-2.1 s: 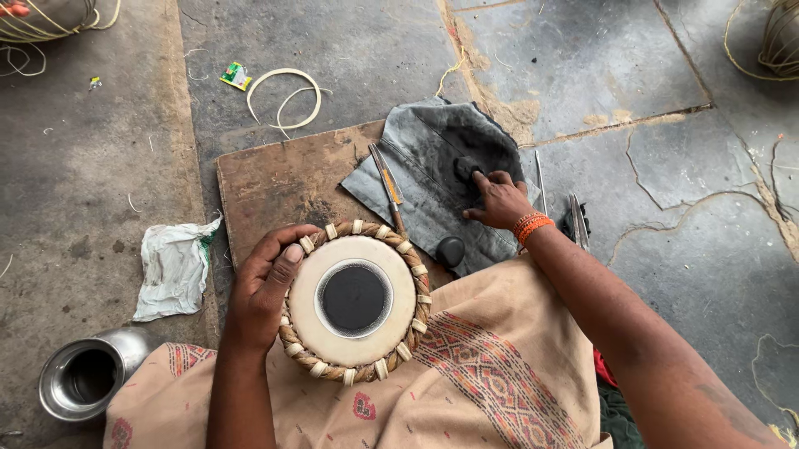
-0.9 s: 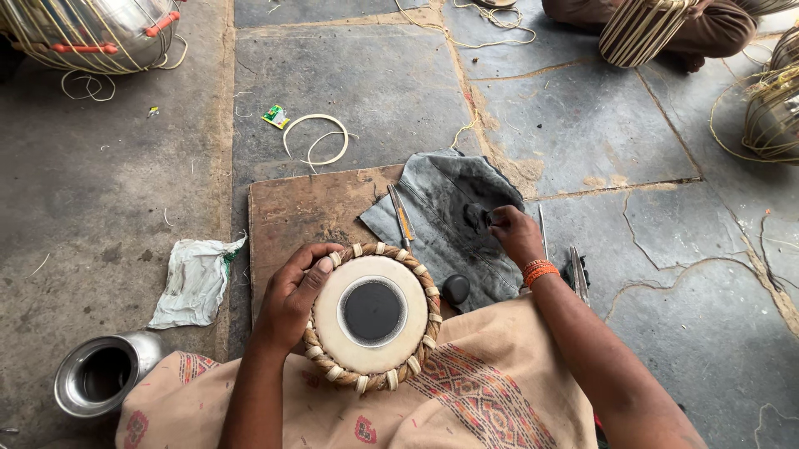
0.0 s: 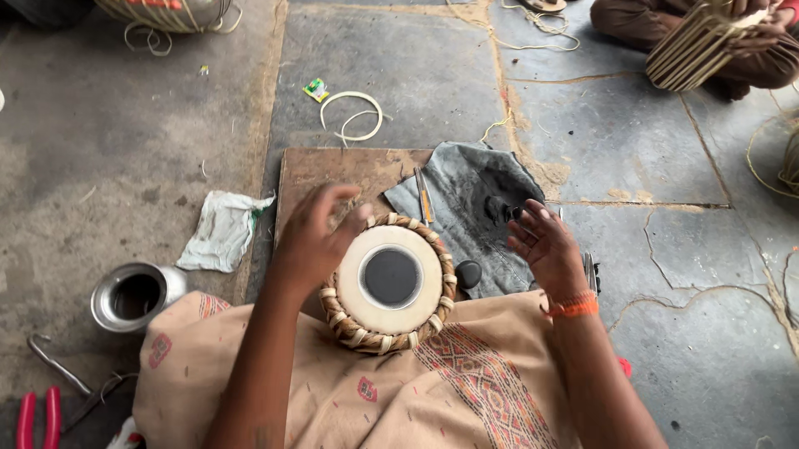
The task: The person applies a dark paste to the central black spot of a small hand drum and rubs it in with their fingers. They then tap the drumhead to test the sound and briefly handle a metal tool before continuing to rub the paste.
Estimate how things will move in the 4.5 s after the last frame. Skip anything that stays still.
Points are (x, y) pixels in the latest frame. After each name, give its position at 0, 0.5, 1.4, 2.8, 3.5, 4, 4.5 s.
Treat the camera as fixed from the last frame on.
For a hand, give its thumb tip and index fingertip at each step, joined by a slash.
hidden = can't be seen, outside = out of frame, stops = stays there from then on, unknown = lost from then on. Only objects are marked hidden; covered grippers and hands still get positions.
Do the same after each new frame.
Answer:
small tabla drum with black center spot: (388, 283) (411, 291) (416, 291) (413, 287) (408, 293) (414, 287) (414, 285)
left hand: (367, 213)/(352, 193) (416, 224)/(427, 219) (415, 220)/(426, 216) (409, 225)/(411, 211) (401, 233)/(408, 220) (403, 226)/(403, 219) (416, 223)/(422, 213)
right hand: (546, 214)/(531, 202) (428, 345)/(429, 261) (423, 384)/(413, 278) (518, 212)/(515, 201) (508, 220)/(515, 184) (511, 213)/(532, 181) (417, 347)/(417, 255)

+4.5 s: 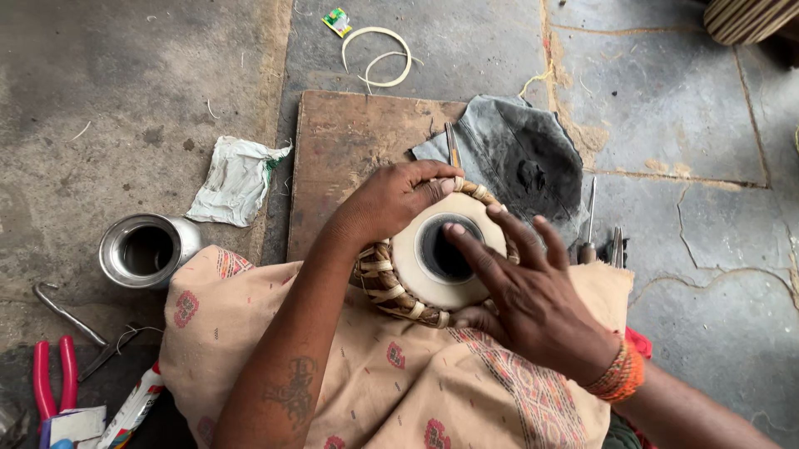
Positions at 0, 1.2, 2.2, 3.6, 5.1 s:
left hand: (452, 187)/(457, 176) (452, 185)/(447, 178) (451, 192)/(454, 168) (423, 181)/(407, 164) (406, 180)/(397, 163)
right hand: (455, 324)/(461, 227) (469, 369)/(468, 255) (455, 373)/(454, 253) (469, 352)/(471, 244) (468, 342)/(477, 236)

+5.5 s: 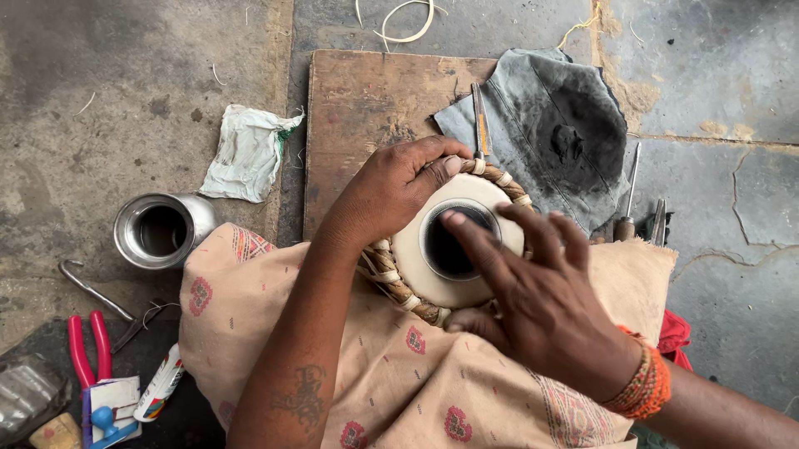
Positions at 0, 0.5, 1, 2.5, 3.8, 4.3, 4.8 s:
left hand: (463, 164)/(467, 156) (461, 164)/(466, 155) (442, 153)/(423, 136) (462, 168)/(471, 153) (465, 167)/(477, 149) (459, 160)/(431, 142) (466, 169)/(473, 154)
right hand: (453, 329)/(464, 217) (463, 339)/(477, 216) (490, 347)/(495, 229) (451, 362)/(448, 243) (449, 348)/(454, 228) (492, 336)/(501, 234) (452, 352)/(453, 238)

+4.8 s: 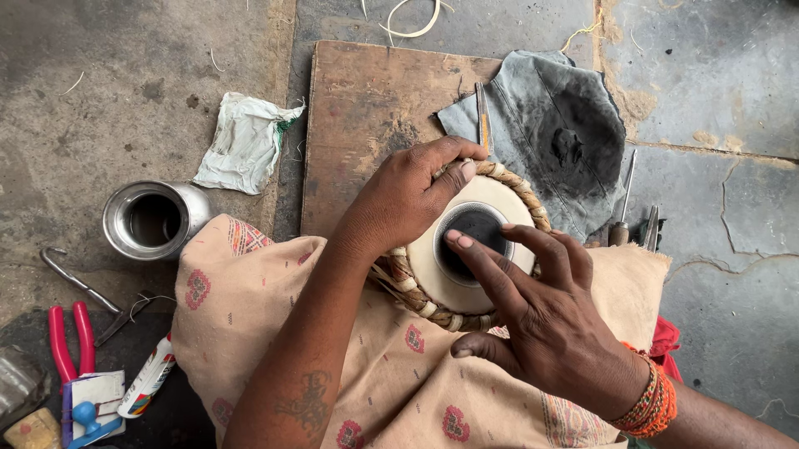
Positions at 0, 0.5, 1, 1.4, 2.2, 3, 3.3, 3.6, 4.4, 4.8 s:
small tabla drum with black center spot: (466, 247) (460, 235) (453, 235) (456, 242) stops
left hand: (472, 168)/(478, 154) (454, 156)/(452, 144) (462, 174)/(469, 146) (459, 169)/(470, 151) (458, 169)/(467, 156) (442, 162)/(425, 151) (467, 166)/(466, 144) (465, 168)/(469, 154) stops
right hand: (454, 353)/(459, 238) (483, 315)/(505, 221) (485, 314)/(503, 222) (496, 354)/(506, 246) (455, 375)/(461, 253) (470, 290)/(505, 213) (503, 281)/(517, 206) (462, 358)/(471, 249) (441, 349)/(457, 232) (466, 321)/(494, 235)

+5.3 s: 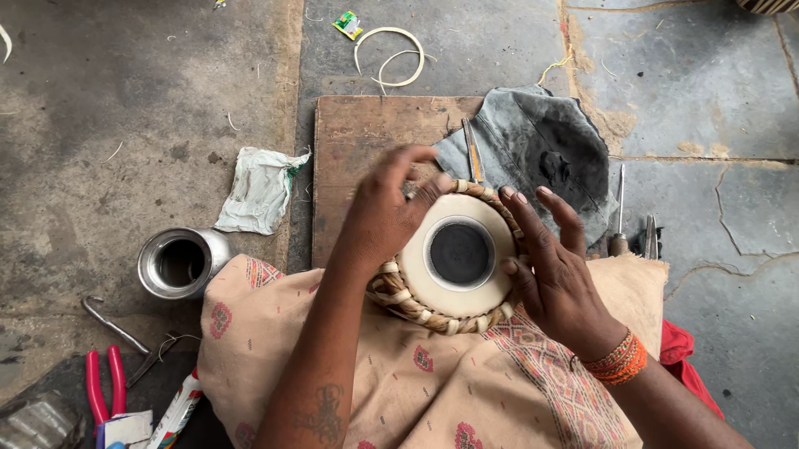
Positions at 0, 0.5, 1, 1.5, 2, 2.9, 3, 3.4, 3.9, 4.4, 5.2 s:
left hand: (447, 181)/(432, 164) (451, 190)/(456, 178) (449, 189)/(456, 177) (451, 188)/(458, 178) (451, 191)/(458, 179) (462, 192)/(470, 180) (462, 195)/(470, 183) (455, 193)/(465, 179) (434, 179)/(421, 179) (458, 185)/(465, 171) (449, 185)/(459, 171)
right hand: (506, 259)/(515, 195) (497, 300)/(508, 233) (500, 310)/(509, 239) (484, 371)/(474, 270) (445, 351)/(449, 241) (463, 368)/(459, 264) (451, 364)/(453, 258) (456, 330)/(478, 227) (494, 272)/(509, 201) (490, 368)/(482, 266) (457, 324)/(472, 224)

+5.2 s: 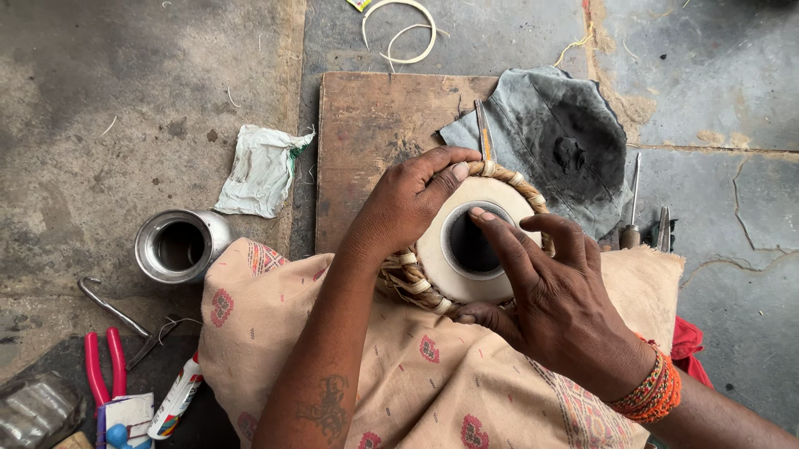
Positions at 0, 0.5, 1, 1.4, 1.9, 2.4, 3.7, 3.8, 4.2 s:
left hand: (461, 172)/(471, 157) (449, 160)/(420, 162) (469, 172)/(475, 158) (465, 171)/(472, 158) (444, 163)/(420, 159) (470, 174)/(470, 157) (445, 164)/(416, 159) (457, 161)/(432, 137) (457, 174)/(461, 158)
right hand: (467, 317)/(486, 214) (500, 264)/(518, 197) (456, 350)/(463, 241) (462, 321)/(485, 216) (507, 261)/(530, 193) (473, 360)/(466, 252) (509, 252)/(528, 188) (525, 246)/(538, 186) (475, 363)/(474, 253)

